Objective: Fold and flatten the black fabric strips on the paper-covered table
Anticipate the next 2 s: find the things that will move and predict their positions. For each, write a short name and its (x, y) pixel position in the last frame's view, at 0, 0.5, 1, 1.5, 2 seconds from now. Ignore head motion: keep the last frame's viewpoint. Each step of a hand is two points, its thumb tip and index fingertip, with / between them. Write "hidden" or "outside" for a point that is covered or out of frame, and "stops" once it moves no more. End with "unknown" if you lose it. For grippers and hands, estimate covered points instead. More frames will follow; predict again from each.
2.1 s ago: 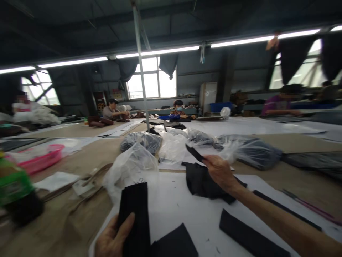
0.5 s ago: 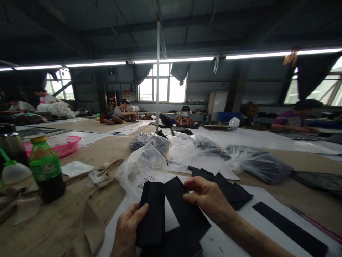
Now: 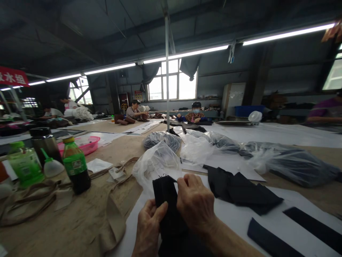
right hand: (183, 186)/(176, 188) (173, 197)/(168, 195) (183, 191)/(180, 188) (181, 198)/(182, 194) (178, 198)/(179, 193)

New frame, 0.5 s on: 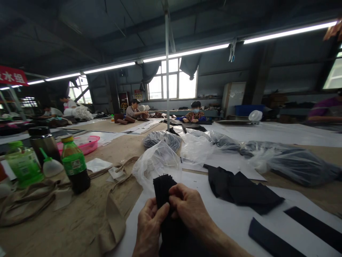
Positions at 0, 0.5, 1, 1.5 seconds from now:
right hand: (173, 196)/(167, 195) (183, 191)/(180, 188) (180, 198)/(182, 194) (178, 197)/(179, 192)

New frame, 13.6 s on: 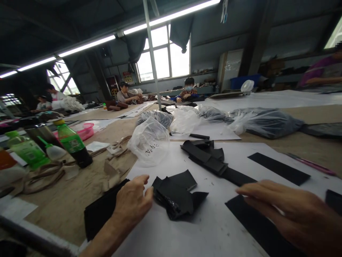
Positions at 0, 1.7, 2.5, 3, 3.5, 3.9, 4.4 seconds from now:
short black fabric piece: (172, 194) (162, 166) (157, 169) (159, 167) (169, 166) (173, 164) (132, 158)
short black fabric piece: (183, 187) (176, 175) (172, 175) (175, 176) (178, 178) (190, 169) (199, 145)
left hand: (150, 186)/(150, 180) (150, 158)/(148, 159) (146, 163)/(146, 166) (153, 160)/(154, 168) (157, 169)/(154, 150) (170, 161)/(167, 161) (137, 154)/(134, 151)

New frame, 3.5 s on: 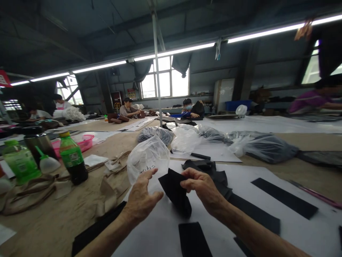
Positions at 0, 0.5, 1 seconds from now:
short black fabric piece: (174, 189) (177, 186) (139, 179)
short black fabric piece: (183, 203) (194, 193) (201, 166)
left hand: (161, 191)/(157, 170) (175, 183)/(171, 182) (143, 174)/(139, 170)
right hand: (184, 183)/(183, 181) (190, 168)/(190, 169) (217, 149)/(214, 149)

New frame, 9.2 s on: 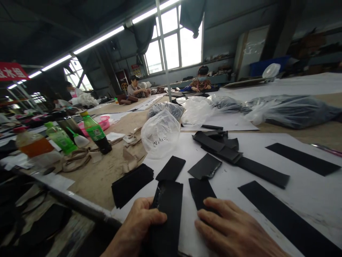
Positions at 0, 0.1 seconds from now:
left hand: (167, 216)/(172, 210) (171, 224)/(177, 218)

